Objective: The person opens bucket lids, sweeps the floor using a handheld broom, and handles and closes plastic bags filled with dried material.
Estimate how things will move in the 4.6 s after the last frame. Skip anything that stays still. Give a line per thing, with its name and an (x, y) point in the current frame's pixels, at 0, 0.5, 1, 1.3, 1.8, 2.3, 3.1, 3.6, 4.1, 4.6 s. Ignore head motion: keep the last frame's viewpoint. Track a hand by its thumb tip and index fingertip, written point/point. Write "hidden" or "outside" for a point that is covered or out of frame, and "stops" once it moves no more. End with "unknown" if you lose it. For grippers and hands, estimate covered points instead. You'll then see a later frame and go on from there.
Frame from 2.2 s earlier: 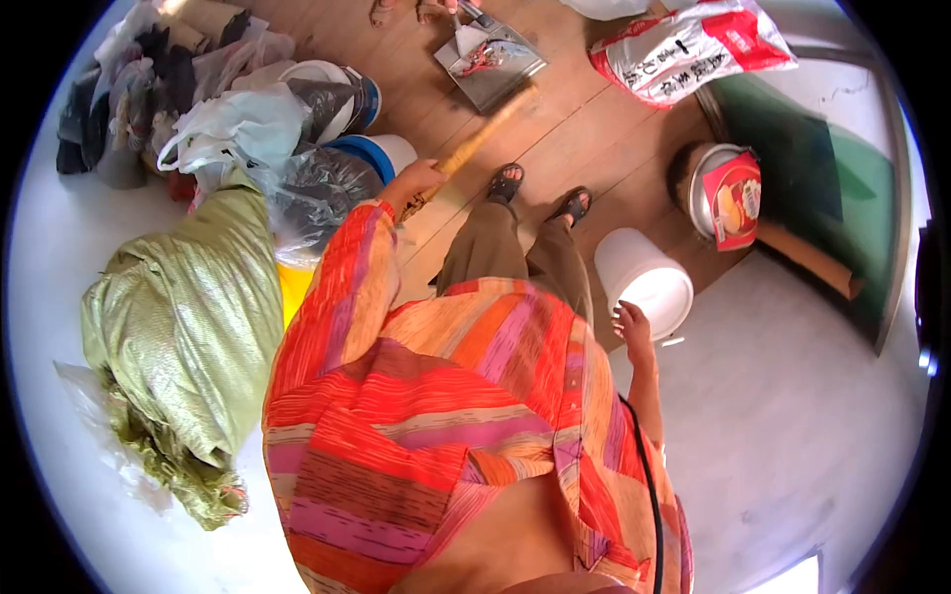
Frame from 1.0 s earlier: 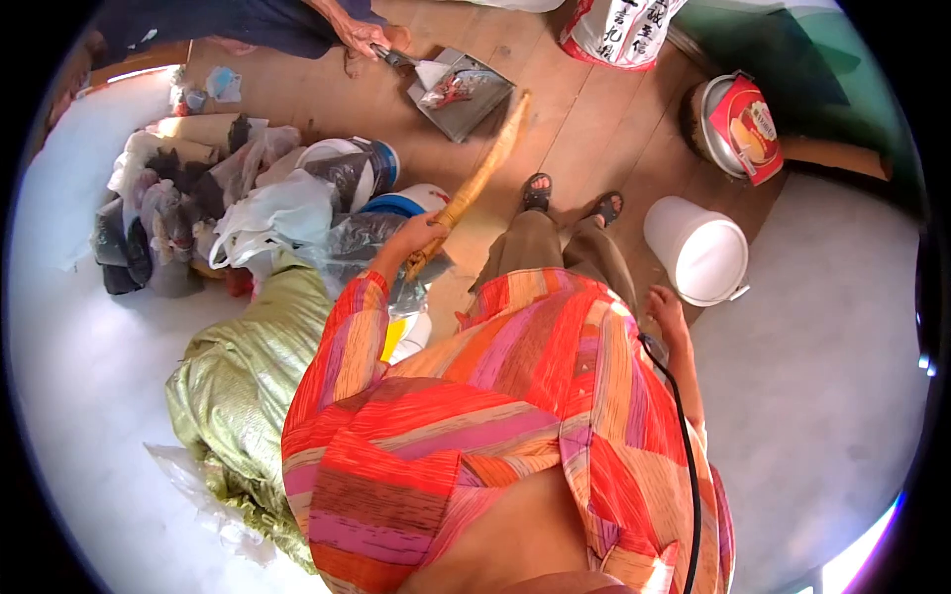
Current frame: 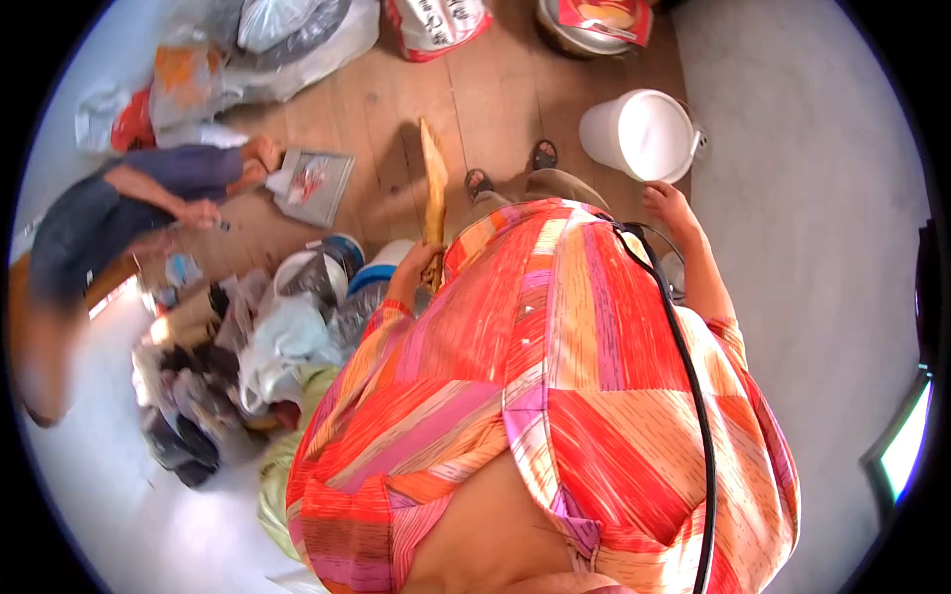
straw hand broom: (435, 200) (428, 225) (444, 218) (445, 212) (442, 217) (468, 169) (584, 114) (584, 165) (551, 171) (553, 186)
left hand: (442, 249)/(441, 250) (428, 259)/(427, 259) (455, 264)/(455, 265) (453, 256)/(454, 260) (446, 259)/(449, 241) (460, 241)/(446, 230) (570, 215)/(552, 180) (586, 265)/(561, 238) (583, 261)/(559, 254) (581, 267)/(558, 262)
right hand: (650, 189)/(645, 186) (650, 212)/(646, 208) (648, 180)/(643, 177) (662, 199)/(658, 195) (668, 225)/(666, 219) (672, 219)/(667, 213) (655, 167)/(650, 157) (679, 164)/(677, 160) (662, 170)/(659, 169) (659, 180)/(662, 182)

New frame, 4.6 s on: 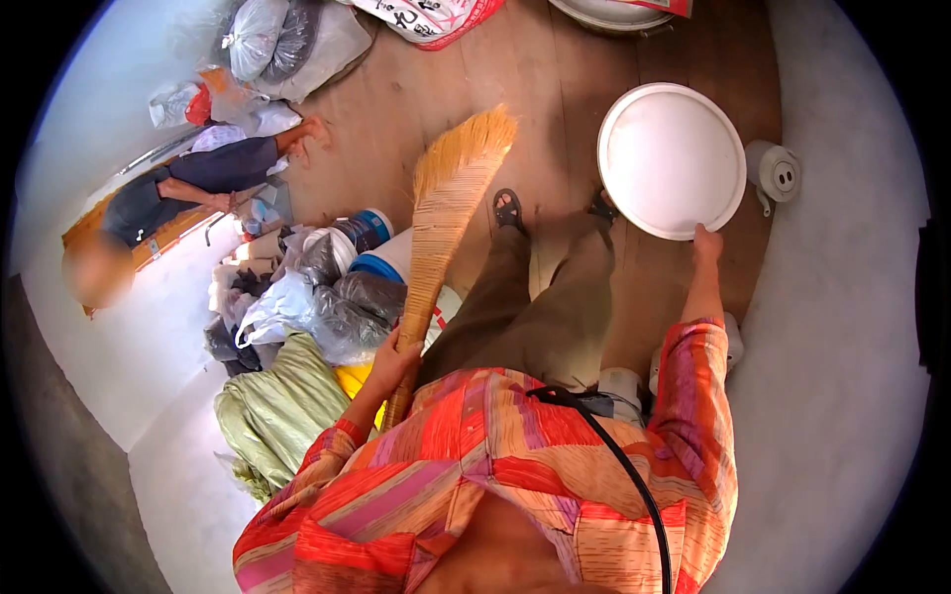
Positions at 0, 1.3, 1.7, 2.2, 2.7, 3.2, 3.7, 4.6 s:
straw hand broom: (437, 238) (308, 279) (304, 287) (306, 299) (304, 308) (321, 301) (326, 311) (333, 295)
round white bucket lid: (672, 160) (311, 129) (279, 125) (285, 135) (321, 126) (324, 107) (283, 114) (359, 171)
left hand: (421, 345)/(416, 328) (321, 334)/(324, 316) (322, 343)/(321, 320) (325, 345)/(320, 322) (329, 377)/(328, 352) (344, 362)/(342, 337) (338, 342)/(344, 331) (324, 336)/(342, 336)
right hand: (695, 229)/(704, 232) (324, 142)/(334, 120) (299, 150)/(305, 126) (294, 157)/(298, 135) (317, 144)/(325, 128) (320, 131)/(325, 106) (282, 142)/(282, 117) (391, 198)/(388, 179)

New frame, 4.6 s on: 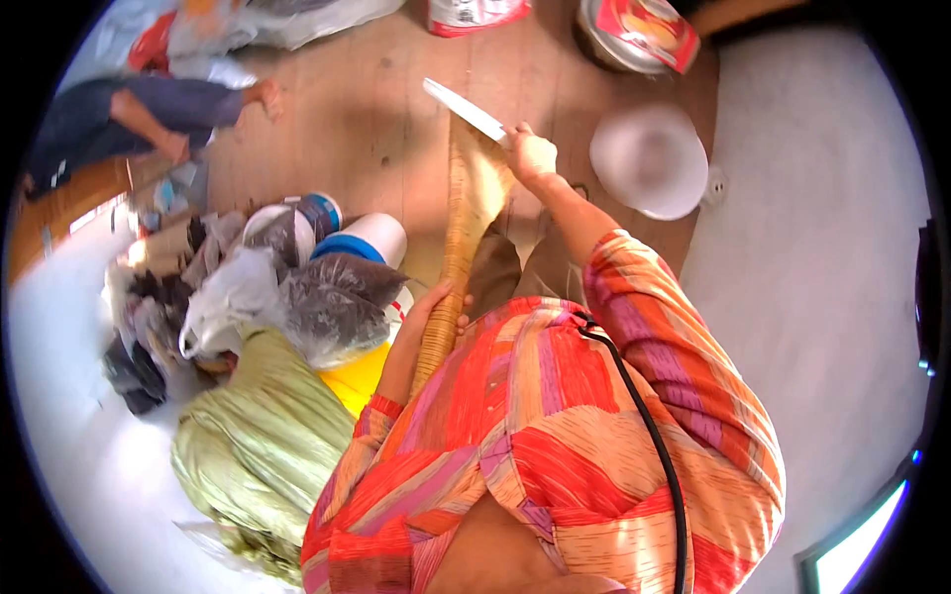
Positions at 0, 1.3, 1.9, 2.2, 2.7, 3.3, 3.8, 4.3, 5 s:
straw hand broom: (465, 230) (449, 257) (463, 255) (447, 248) (436, 179) (361, 86) (371, 39) (386, 46) (361, 48)
round white bucket lid: (468, 113) (658, 170) (661, 168) (670, 169) stops
left hand: (448, 283)/(461, 286) (546, 264)/(538, 278) (556, 251)/(552, 263) (517, 259)/(520, 268) (425, 180)/(442, 185) (288, 75)/(285, 69) (309, 31)/(311, 30) (312, 59)/(315, 60) (339, 34)/(346, 34)
right hand: (513, 146)/(508, 128) (655, 214)/(651, 216) (656, 216)/(652, 216) (669, 196)/(666, 199) (663, 124)/(658, 121) outside outside outside outside

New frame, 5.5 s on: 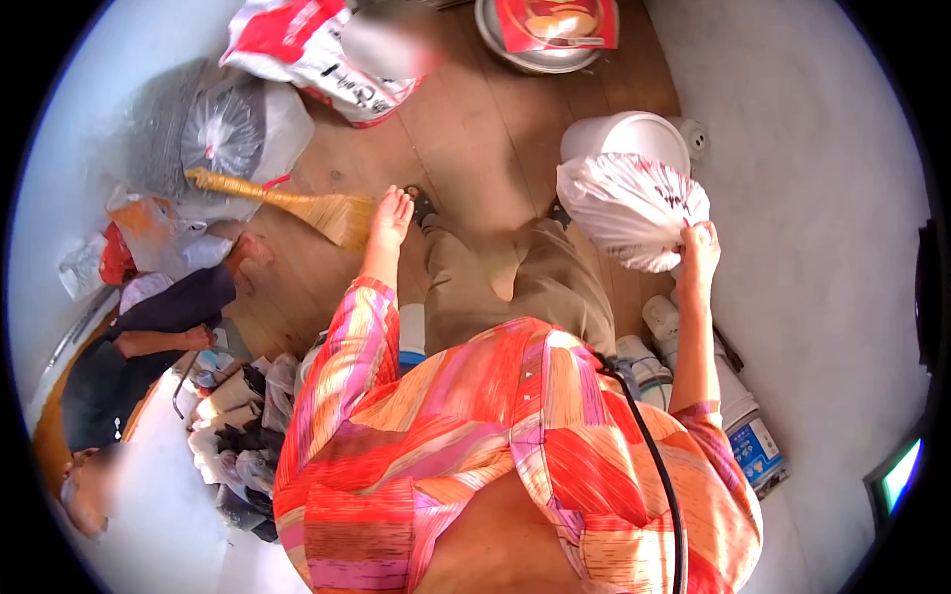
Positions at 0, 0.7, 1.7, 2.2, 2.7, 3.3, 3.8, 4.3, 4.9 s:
round white bucket lid: (648, 141) (619, 116) (572, 68) (523, 92) (576, 105) (582, 126) (577, 128) (454, 109) (460, 118)
white plastic bucket: (602, 143) (602, 143) (602, 143) (602, 143) (602, 143) (576, 136) (567, 136) (459, 121) (448, 122)
knotted white plastic bag with printing: (632, 209) (635, 226) (628, 181) (579, 131) hidden hidden hidden hidden hidden
left hand: (392, 192)/(393, 187) (537, 151)/(525, 153) (491, 130)/(489, 134) (466, 165)/(466, 169) (516, 139)/(515, 141) (537, 140)/(526, 133) (542, 131)/(530, 122) (416, 130)/(411, 124) (310, 170)/(321, 163)
right hand: (688, 231)/(692, 227) (664, 248)/(667, 250) (659, 205)/(664, 206) (603, 145)/(605, 147) (599, 161)/(592, 159) (598, 166)/(596, 172) (608, 161)/(603, 165) (502, 115)/(505, 121) (505, 137)/(507, 130)

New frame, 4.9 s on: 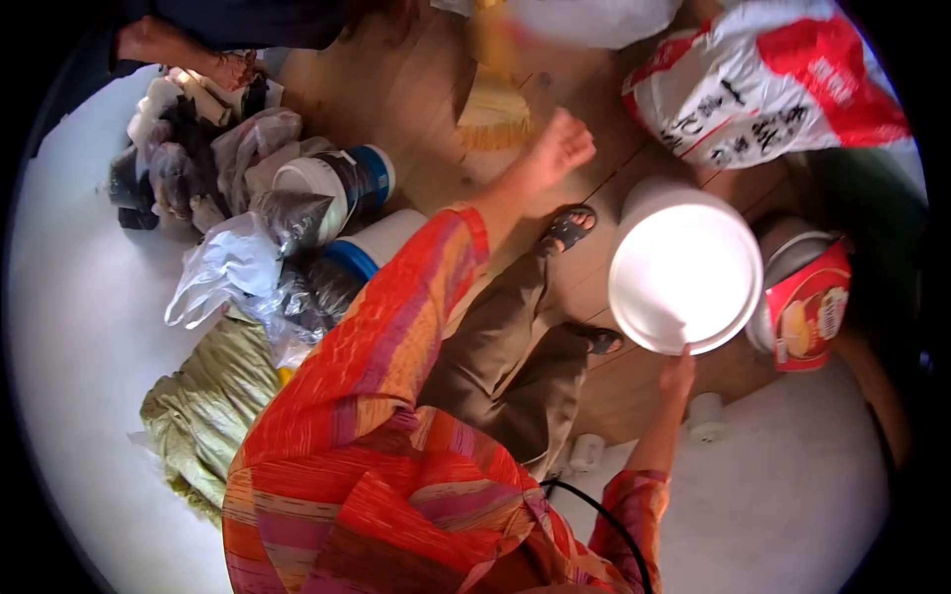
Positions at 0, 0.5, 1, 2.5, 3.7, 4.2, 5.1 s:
straw hand broom: (493, 74) (500, 62) (433, 287) (392, 445) (396, 454) (399, 417) (412, 440)
round white bucket lid: (685, 278) (690, 306) stops
white plastic bucket: (672, 238) (677, 260) stops
left hand: (558, 110)/(577, 124) outside (393, 324)/(411, 318) (386, 468)/(391, 466) (389, 480)/(398, 470) (392, 441)/(399, 432) (403, 461)/(409, 457)
right hand: (671, 353)/(680, 345) (632, 384)/(639, 369) (670, 451)/(676, 432) (416, 439)/(431, 415) (322, 453)/(326, 440) (335, 475)/(338, 463) (361, 474)/(365, 464)

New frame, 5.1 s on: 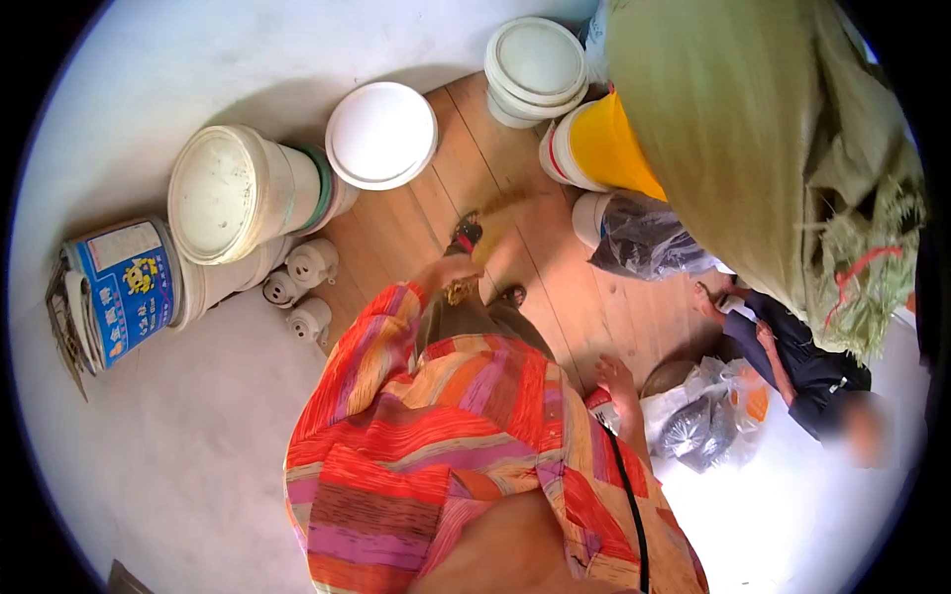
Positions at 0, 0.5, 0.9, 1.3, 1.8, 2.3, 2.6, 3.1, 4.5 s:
straw hand broom: (478, 255) (462, 298) (424, 200) (451, 66) (429, 112) (478, 29) (424, 104) (455, 112) (467, 215)
left hand: (478, 275)/(478, 278) (437, 352)/(434, 342) (385, 314)/(382, 265) (413, 109)/(411, 102) (377, 131)/(398, 113) (430, 55)/(439, 35) (359, 126)/(384, 101) (404, 149)/(408, 118) (414, 223)/(433, 220)
right hand: (599, 369)/(599, 362) (602, 368)/(599, 360) (607, 348)/(604, 340) (580, 300)/(579, 289) (547, 375)/(544, 369) (567, 339)/(566, 332) (551, 353)/(550, 349) (578, 308)/(576, 302) (550, 347)/(547, 341)

